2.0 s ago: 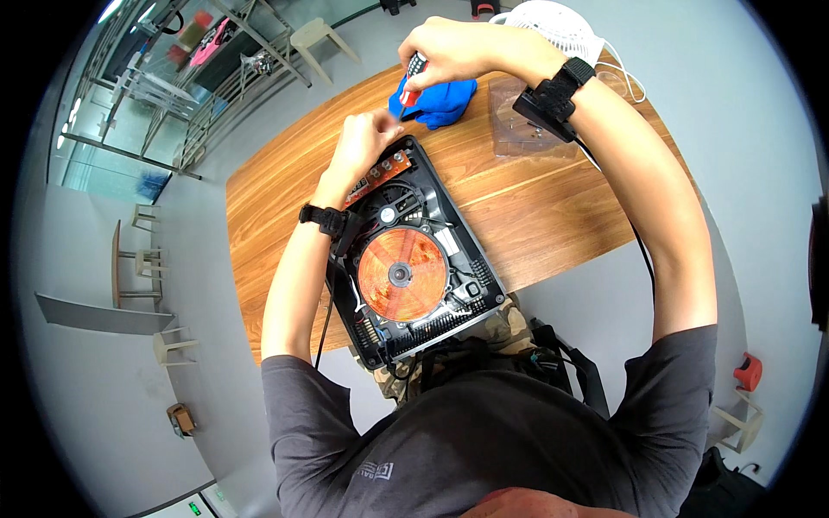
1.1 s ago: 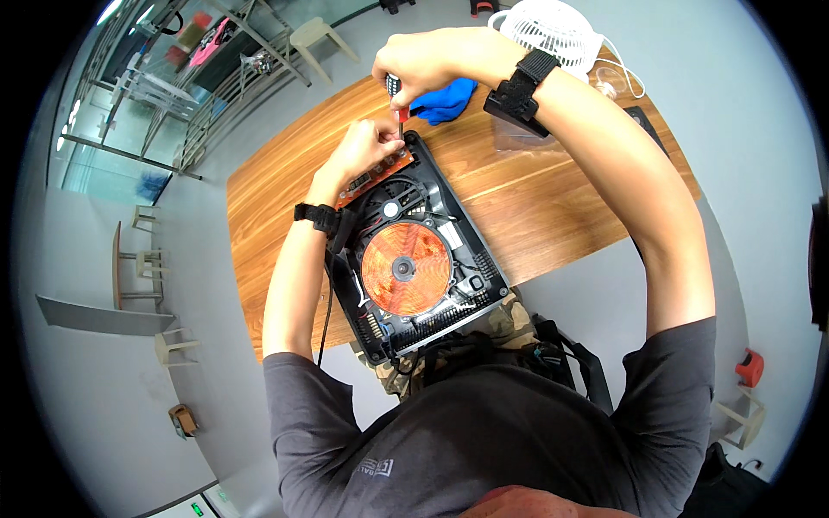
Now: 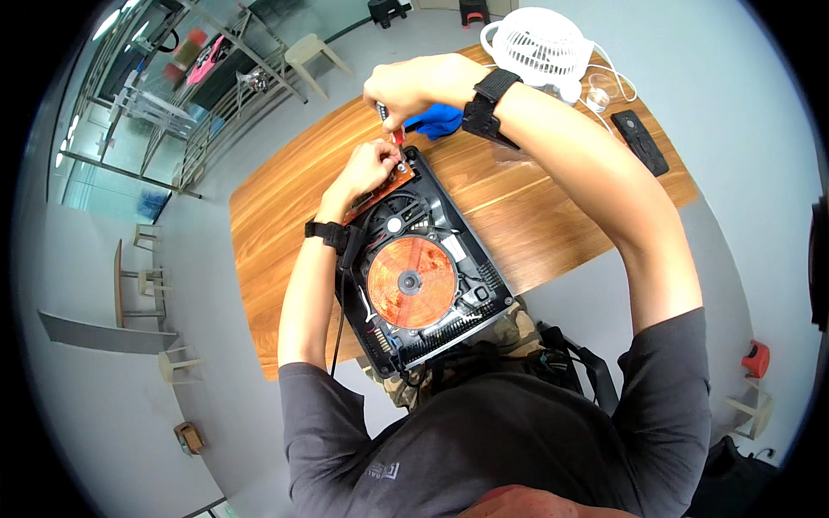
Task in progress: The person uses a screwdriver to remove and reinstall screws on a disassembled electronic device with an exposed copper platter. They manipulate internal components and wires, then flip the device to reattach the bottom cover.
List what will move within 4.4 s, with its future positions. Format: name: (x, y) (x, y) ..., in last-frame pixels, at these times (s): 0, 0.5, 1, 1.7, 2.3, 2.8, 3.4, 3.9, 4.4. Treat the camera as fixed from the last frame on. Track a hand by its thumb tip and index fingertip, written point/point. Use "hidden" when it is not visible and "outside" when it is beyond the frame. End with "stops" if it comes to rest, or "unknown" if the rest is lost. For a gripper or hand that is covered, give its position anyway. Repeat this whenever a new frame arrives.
red-handled screwdriver: (394, 131) (386, 134) (390, 134) (381, 130) stops
left hand: (395, 160)/(396, 160) (390, 163)/(394, 159) (403, 138)/(393, 128) (391, 131)/(382, 130) (388, 133)/(379, 126) (386, 127)/(369, 115) (385, 125)/(371, 121) (378, 126)/(373, 126) (388, 130)/(380, 128)
right hand: (395, 127)/(390, 109) (378, 128)/(387, 113) (373, 127)/(383, 109) (368, 128)/(388, 115) (362, 128)/(369, 112) (355, 125)/(371, 105) (350, 124)/(365, 103) (362, 119)/(361, 101) (346, 124)/(369, 101)

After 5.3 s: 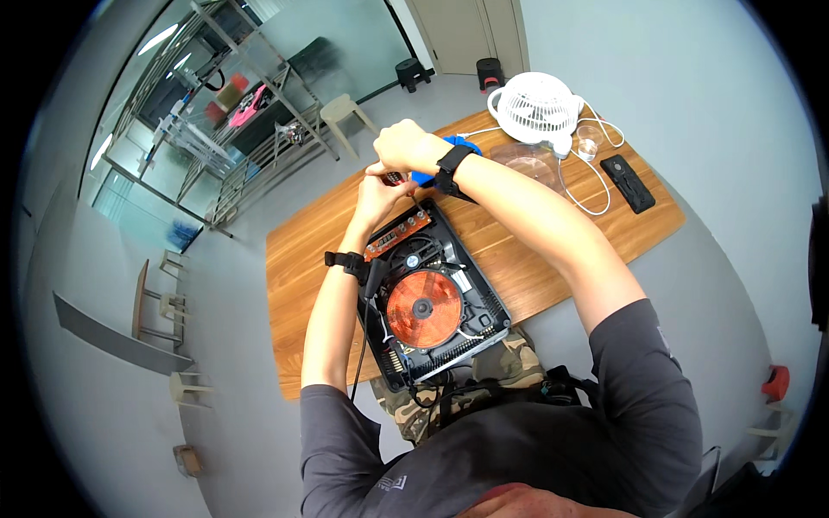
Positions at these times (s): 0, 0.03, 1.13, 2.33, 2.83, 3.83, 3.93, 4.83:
red-handled screwdriver: (398, 180) (396, 181) (401, 188) (407, 186) (414, 183) (398, 161) (420, 164) (506, 222)
left hand: (412, 186)/(405, 184) (411, 186)/(404, 184) (401, 184)/(392, 174) (409, 195)/(407, 185) (345, 270)/(337, 275) (368, 289)/(365, 301) stops
right hand: (370, 180)/(394, 160) (370, 179)/(395, 159) (395, 185)/(381, 167) (398, 182)/(407, 178) (401, 180)/(411, 164) (392, 160)/(404, 140) (414, 165)/(425, 143) (512, 236)/(521, 217)

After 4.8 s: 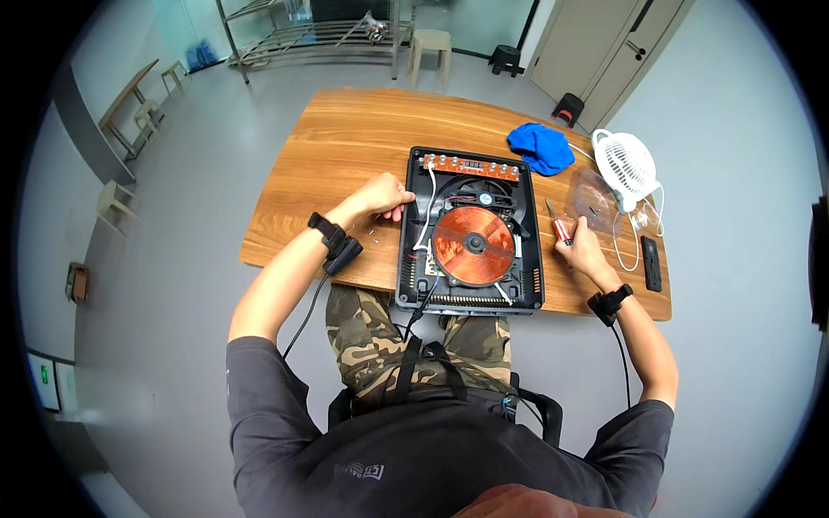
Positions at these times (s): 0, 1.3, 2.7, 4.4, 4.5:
red-handled screwdriver: (560, 228) (546, 263) stops
black induction cooker housing with copper coil: (471, 231) (472, 233) (491, 233) (409, 222) (402, 222)
black cooling fan: (483, 198) (483, 198) (506, 191) hidden hidden
left hand: (414, 196)/(399, 211) (406, 196)/(393, 216) (434, 208)/(407, 218) (413, 138)/(411, 160) (402, 149)/(397, 161)
right hand: (559, 243)/(575, 233) (524, 230)/(536, 241) (559, 214)/(569, 231) (438, 163)/(436, 182) (433, 185)/(430, 201)

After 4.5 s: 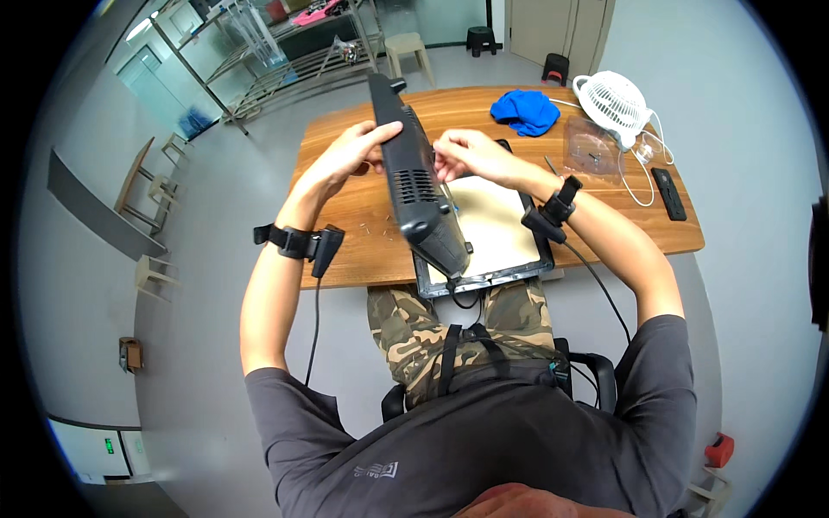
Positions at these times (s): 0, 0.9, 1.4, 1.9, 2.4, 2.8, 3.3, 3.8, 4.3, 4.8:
black induction cooker housing with copper coil: (417, 181) (401, 190) (454, 172) (468, 170) (463, 172) (470, 172) (473, 170) (499, 179) (489, 184) (479, 199)
black cooling fan: hidden (378, 211) (378, 211) (378, 211) (378, 211) (378, 212) (380, 207) (388, 190) (405, 143) (440, 124)
left hand: (397, 119)/(399, 136) (382, 135)/(378, 145) (443, 115)/(426, 123) (462, 109)/(447, 122) (371, 200)/(370, 169) (363, 238)/(372, 194) (358, 229)/(369, 201) (356, 199)/(364, 183) (356, 154)/(362, 139) (385, 136)/(394, 124)
right hand: (438, 146)/(441, 163) (465, 192)/(467, 200) (490, 159)/(482, 171) (485, 126)/(476, 132) (479, 129)/(474, 132) (486, 128)/(482, 132) (491, 128)/(487, 132) (535, 152)/(533, 145) (542, 165)/(532, 169) (534, 190)/(520, 186)

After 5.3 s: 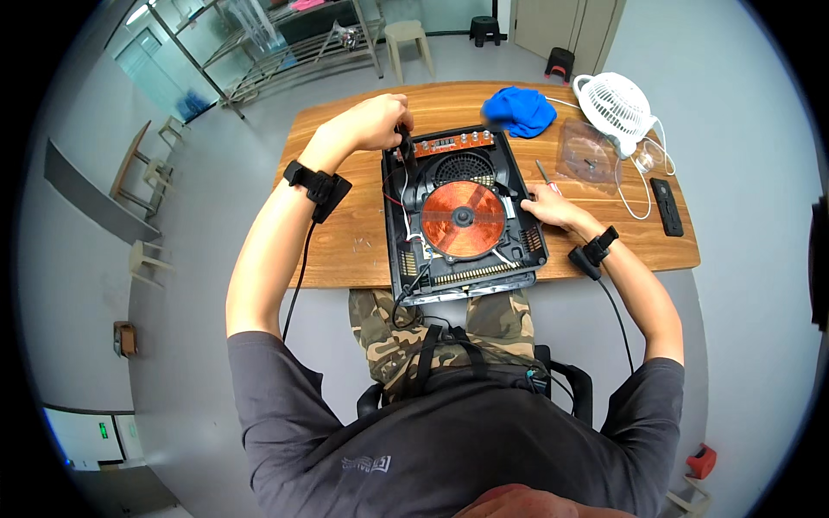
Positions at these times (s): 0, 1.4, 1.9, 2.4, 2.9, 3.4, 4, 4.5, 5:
black cooling fan: (405, 145) (426, 155) (448, 141) (446, 154) (450, 159) (455, 156) (464, 155) (466, 168) (465, 174)
left hand: (395, 135)/(407, 127) (437, 137)/(449, 127) (444, 139)/(443, 109) (438, 180)/(442, 143) (430, 183)/(442, 145) (429, 176)/(439, 140) (431, 178)/(433, 157) (431, 188)/(433, 170) (430, 188)/(435, 172)
right hand: (522, 205)/(517, 202) (439, 148)/(441, 140) (469, 145)/(472, 137) (464, 159)/(459, 148) (477, 161)/(473, 145) (482, 161)/(475, 144) (491, 161)/(485, 145) (494, 174)/(485, 158) (505, 169)/(492, 161)

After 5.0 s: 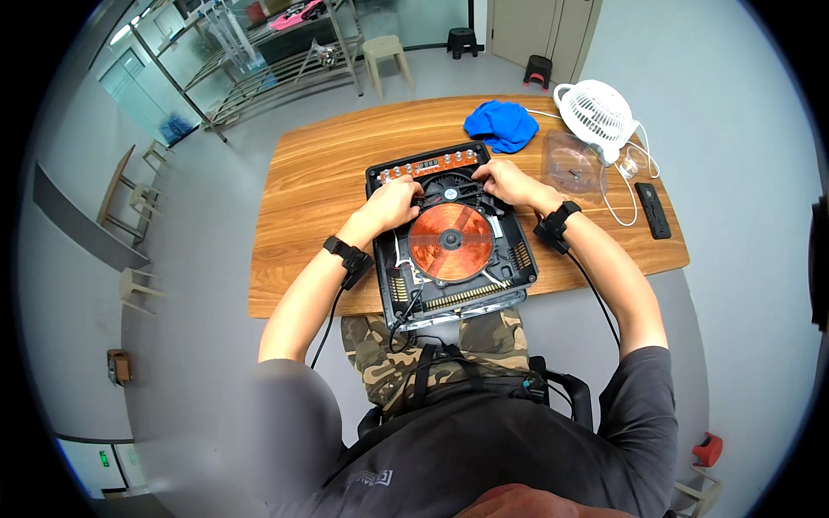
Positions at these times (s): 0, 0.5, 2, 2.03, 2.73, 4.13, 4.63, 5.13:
red-handled screwdriver: (533, 228) (533, 228) (533, 228) (533, 228) (533, 228) (533, 207) stops
left hand: (416, 209)/(420, 193) (417, 210)/(417, 193) (417, 210)/(416, 195) (417, 210)/(417, 195) (335, 247)/(337, 242) (367, 241)/(364, 233) (367, 236)/(362, 232) (356, 220)/(357, 217)
right hand: (490, 185)/(476, 177) (489, 187)/(481, 177) (490, 188)/(484, 180) (490, 188)/(483, 180) (522, 189)/(516, 177) (551, 219)/(561, 208) (545, 218)/(555, 207) (543, 218)/(551, 205)

